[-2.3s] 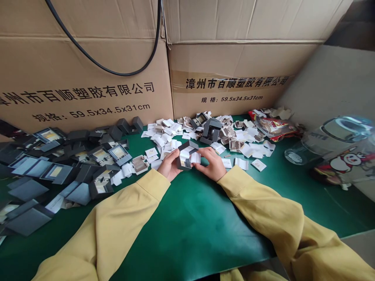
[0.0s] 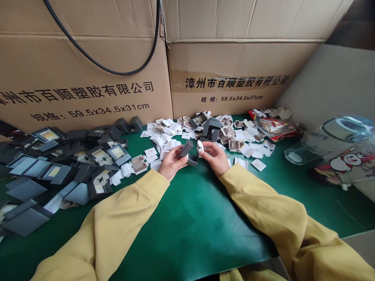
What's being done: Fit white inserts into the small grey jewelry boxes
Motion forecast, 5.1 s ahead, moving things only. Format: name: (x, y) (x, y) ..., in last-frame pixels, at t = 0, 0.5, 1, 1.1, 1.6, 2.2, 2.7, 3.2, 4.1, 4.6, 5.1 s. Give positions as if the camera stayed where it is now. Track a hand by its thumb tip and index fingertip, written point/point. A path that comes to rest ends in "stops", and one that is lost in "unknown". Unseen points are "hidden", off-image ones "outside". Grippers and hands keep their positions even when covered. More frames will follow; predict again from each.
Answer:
white jewelry box insert: (200, 148) (197, 152) (195, 154) (196, 154) (194, 155) (194, 155) (192, 157) (190, 155) (190, 160) stops
right hand: (201, 152)/(202, 146) (197, 156)/(199, 147) (196, 158)/(196, 150) (196, 158)/(196, 149) (195, 161)/(195, 151) (195, 164)/(198, 143) (194, 164)/(195, 150) (195, 162)/(192, 159) (194, 167)/(192, 167) (195, 165)/(192, 166) (194, 162)/(194, 155)

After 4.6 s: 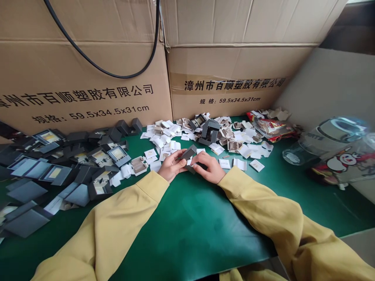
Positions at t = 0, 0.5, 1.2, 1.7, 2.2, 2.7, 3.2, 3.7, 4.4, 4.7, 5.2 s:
right hand: (194, 166)/(191, 166) (194, 163)/(193, 156) (194, 163)/(193, 158) (194, 166)/(193, 162) (192, 165)/(191, 161) (193, 165)/(191, 163) (193, 165)/(190, 164) (193, 166)/(190, 165) (192, 166)/(190, 166) (192, 166)/(190, 163) (190, 171)/(184, 164)

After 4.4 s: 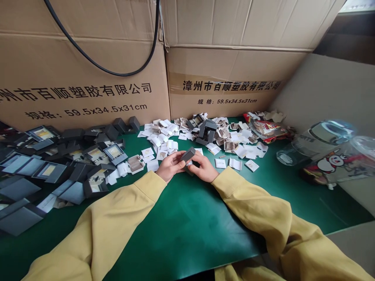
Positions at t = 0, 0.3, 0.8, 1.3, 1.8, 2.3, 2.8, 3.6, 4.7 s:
left hand: (186, 162)/(186, 153) (185, 159)/(186, 151) (183, 158)/(184, 150) (181, 156)/(187, 151) (181, 156)/(187, 151) (180, 153)/(185, 152) (185, 156)/(188, 152) (186, 157)/(189, 153) (186, 159)/(191, 154)
right hand: (188, 166)/(187, 165) (189, 165)/(187, 162) (187, 171)/(181, 163) (193, 160)/(191, 162) (194, 156)/(194, 150) (200, 153)/(197, 150) (196, 158)/(193, 157) (198, 156)/(193, 155) (190, 161)/(190, 151)

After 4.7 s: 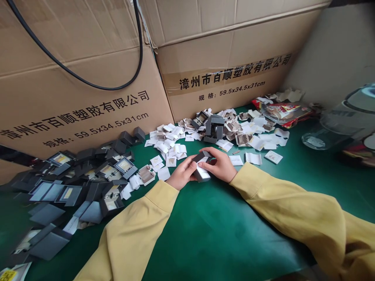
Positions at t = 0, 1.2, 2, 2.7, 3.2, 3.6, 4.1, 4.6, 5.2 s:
small grey hinged jewelry box: (202, 166) (200, 163) (193, 159) (194, 160) (193, 159) (193, 160) (195, 161) (193, 160) (192, 159)
white jewelry box insert: (203, 172) (201, 167) (196, 160) stops
left hand: (196, 162)/(201, 156) (195, 160)/(198, 152) (192, 160)/(193, 155) (193, 161)/(194, 156) (192, 161)/(193, 152) (192, 161)/(193, 153) (193, 163)/(195, 156) (193, 161)/(194, 154) (192, 161)/(194, 153)
right hand: (200, 164)/(199, 153) (203, 159)/(202, 148) (200, 168)/(198, 163) (200, 168)/(196, 164) (199, 168)/(199, 159) (202, 166)/(200, 162) (199, 171)/(195, 165) (199, 169)/(197, 162) (200, 168)/(201, 161)

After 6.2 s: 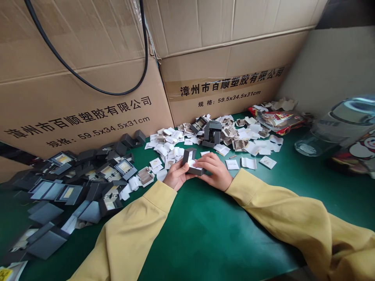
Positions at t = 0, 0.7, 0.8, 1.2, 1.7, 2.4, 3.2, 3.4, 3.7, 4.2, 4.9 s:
small grey hinged jewelry box: (192, 164) (187, 162) (187, 162) (190, 160) (190, 159) (190, 158) (191, 158) stops
left hand: (189, 164)/(193, 159) (187, 161)/(189, 154) (186, 161)/(189, 154) (185, 159)/(190, 153) (188, 162)/(190, 154) (187, 160)/(189, 154) (189, 164)/(189, 154) (190, 165)/(187, 152) (187, 163)/(186, 149) (190, 166)/(186, 150) (188, 165)/(184, 151)
right hand: (197, 175)/(193, 166) (199, 169)/(197, 163) (199, 169)/(197, 164) (198, 171)/(198, 165) (199, 169)/(199, 163) stops

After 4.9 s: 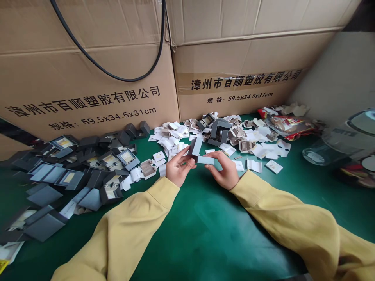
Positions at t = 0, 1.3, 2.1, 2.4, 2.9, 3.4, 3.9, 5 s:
small grey hinged jewelry box: (199, 153) (196, 152) (212, 162) (219, 169) (252, 107) (237, 120) stops
small grey hinged jewelry box: (128, 159) (128, 159) (128, 159) (128, 159) (128, 159) (128, 159) hidden (192, 181)
left hand: (195, 160)/(189, 147) (195, 160)/(192, 146) (197, 171)/(207, 159) (199, 173)/(212, 165) (236, 118)/(256, 105) (202, 138)/(208, 129) (140, 159)/(133, 148) (186, 166)/(193, 160)
right hand: (207, 166)/(206, 159) (210, 166)/(202, 160) (207, 162)/(210, 160) (206, 170)/(208, 161) (257, 116)/(256, 109) (225, 147)/(223, 151) unknown

